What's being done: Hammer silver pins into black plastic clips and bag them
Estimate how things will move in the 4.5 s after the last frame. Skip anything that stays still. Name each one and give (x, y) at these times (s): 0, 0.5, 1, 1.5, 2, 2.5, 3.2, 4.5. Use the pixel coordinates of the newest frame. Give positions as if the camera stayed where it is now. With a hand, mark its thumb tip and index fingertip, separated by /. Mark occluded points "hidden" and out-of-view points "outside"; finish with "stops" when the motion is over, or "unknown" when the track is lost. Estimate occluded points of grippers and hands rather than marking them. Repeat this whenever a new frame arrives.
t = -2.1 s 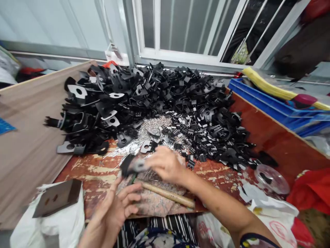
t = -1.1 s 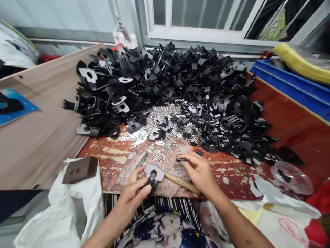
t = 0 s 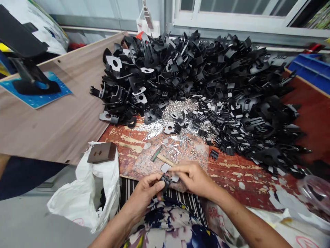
black plastic clip plate with hole: (169, 175) (167, 175) (166, 171) (159, 168) (166, 179) (154, 173) (150, 170) (156, 164)
small black plastic lever: (166, 180) (163, 181) (163, 177) (157, 176) hidden hidden hidden hidden
left hand: (166, 181)/(168, 186) (164, 180)/(164, 187) (165, 177)/(163, 183) (161, 180)/(160, 182) (169, 193)/(164, 204) (150, 181)/(146, 192) (143, 175)/(141, 184) (151, 167)/(148, 176)
right hand: (176, 169)/(167, 170) (191, 147)/(190, 149) (202, 145)/(197, 145) (182, 162)/(182, 166) (172, 193)/(173, 195) (178, 166)/(175, 167) (178, 164)/(176, 168) (147, 182)/(139, 186)

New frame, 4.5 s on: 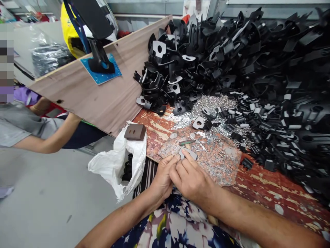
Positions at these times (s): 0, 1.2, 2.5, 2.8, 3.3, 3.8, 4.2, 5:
small hammer with wooden handle: (188, 145) (202, 160) hidden (240, 181) stops
black plastic clip plate with hole: (187, 156) (166, 165) hidden hidden hidden hidden hidden hidden
black plastic clip plate with hole: (201, 123) (201, 123) hidden (181, 154) (195, 164) (205, 168) (200, 164) (189, 158)
small black plastic lever: hidden hidden (257, 164) (253, 161) (253, 160) (214, 177) (202, 170) (188, 161)
left hand: (181, 157)/(176, 165) (165, 156)/(167, 166) (183, 169)/(181, 154) (185, 167)/(181, 167) (198, 169)/(194, 173) (209, 174)/(209, 180) (204, 170)/(203, 176) (187, 161)/(186, 166)
right hand: (178, 170)/(169, 171) (212, 174)/(203, 157) unknown

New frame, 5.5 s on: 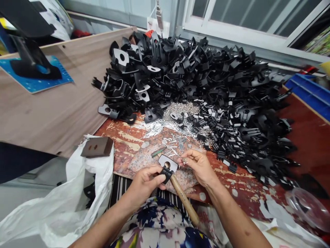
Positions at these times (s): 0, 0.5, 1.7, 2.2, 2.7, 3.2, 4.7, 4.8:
small hammer with wooden handle: (176, 186) (176, 186) (176, 186) (174, 183) (172, 180) (169, 177) (181, 156) (181, 156)
black plastic clip plate with hole: (167, 167) (165, 167) (158, 162) (157, 161) (155, 158) (131, 184) (79, 183) hidden
left hand: (166, 176)/(167, 180) (170, 181)/(163, 190) (151, 159)/(154, 166) (152, 161)/(152, 166) (149, 161)/(149, 166) (129, 180)/(133, 171) (70, 183)/(72, 180) (98, 181)/(99, 175)
right hand: (183, 158)/(182, 158) (168, 181)/(171, 179) (174, 166)/(165, 165) (155, 175)/(152, 179) (150, 171)/(151, 176) (164, 181)/(169, 178) (186, 127)/(178, 122) (186, 118)/(179, 115)

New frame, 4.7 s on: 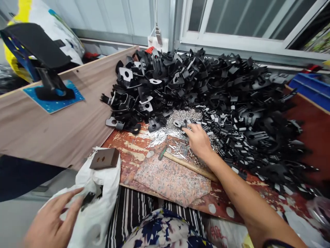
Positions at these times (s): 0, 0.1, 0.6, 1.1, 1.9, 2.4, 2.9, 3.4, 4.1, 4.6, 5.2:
black plastic clip plate with hole: (179, 124) (182, 124) (170, 173) (162, 171) (177, 182) (185, 178) (180, 177) (176, 181) (179, 177) (167, 181) (149, 172)
small black plastic lever: hidden hidden hidden (226, 168) (217, 163) (184, 185) (176, 185) (172, 188) hidden hidden hidden
left hand: (81, 195)/(83, 192) (107, 193)/(108, 187) (167, 188)/(167, 179) (161, 179)/(159, 183) (174, 190)/(170, 195) (186, 184)/(185, 188) (177, 185)/(175, 194) (174, 188)/(170, 194) (181, 188)/(177, 196) (167, 187)/(158, 197) (141, 174)/(145, 178)
right hand: (191, 135)/(182, 130) (189, 125)/(182, 123) (181, 183)/(176, 177) (234, 172)/(223, 162) (220, 167)/(214, 162) (191, 179)/(183, 173) (195, 177)/(186, 174) (208, 161)/(203, 161) (183, 188)/(181, 188) (178, 163)/(173, 161) (173, 140)/(170, 142)

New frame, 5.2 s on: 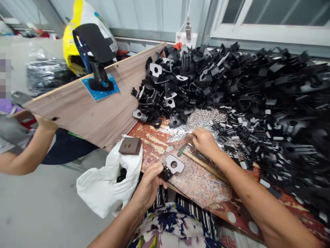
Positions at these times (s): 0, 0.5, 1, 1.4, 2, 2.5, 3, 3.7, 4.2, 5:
small hammer with wooden handle: (204, 165) (204, 165) (204, 165) (204, 165) (204, 175) (200, 176) (197, 169) (207, 179) stops
black plastic clip plate with hole: (173, 166) (180, 165) (178, 164) (172, 184) (166, 184) (164, 185) (119, 173) hidden hidden hidden
black plastic clip plate with hole: hidden hidden hidden hidden hidden hidden hidden (187, 120) (182, 158) (171, 163)
left hand: (165, 166)/(167, 171) (175, 165)/(177, 169) (177, 167)/(175, 175) (173, 191)/(168, 175) (161, 170)/(162, 182) (159, 171)/(163, 177) (111, 169)/(111, 167) (130, 192)/(131, 194) (171, 178)/(170, 159) (168, 165)/(169, 165)
right hand: (194, 138)/(191, 140) (185, 174)/(175, 174) (178, 180)/(168, 181) (189, 187)/(183, 185) (220, 190)/(212, 175) (213, 193)/(207, 176) (201, 170)/(202, 168) (188, 128)/(187, 127) (182, 167)/(180, 167) (235, 163)/(226, 150)

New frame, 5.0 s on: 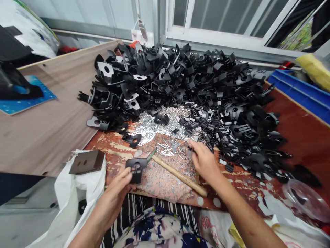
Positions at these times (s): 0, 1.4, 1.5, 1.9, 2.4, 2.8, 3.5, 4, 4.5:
black plastic clip plate with hole: (136, 169) (148, 174) (147, 176) (146, 164) (149, 173) (146, 169) (145, 166) (144, 168) (143, 185)
small black plastic lever: (191, 148) (144, 184) (143, 185) (148, 176) hidden hidden hidden hidden hidden
silver pin: hidden hidden hidden hidden hidden hidden (138, 176) (140, 177) (145, 184)
left hand: (131, 172)/(135, 171) (144, 184)/(147, 189) (144, 185)/(146, 191) (152, 182)/(149, 184) (149, 183)/(142, 193) (140, 174)/(139, 181) (138, 169)/(142, 173) (142, 170)/(142, 178) (139, 184)/(144, 190)
right hand: (195, 152)/(187, 142) (171, 145)/(165, 147) (169, 141)/(168, 144) (166, 169)/(166, 169) (172, 147)/(170, 151) (175, 135)/(173, 137) (148, 175)/(142, 180) (141, 184)/(143, 190) (154, 185)/(146, 193)

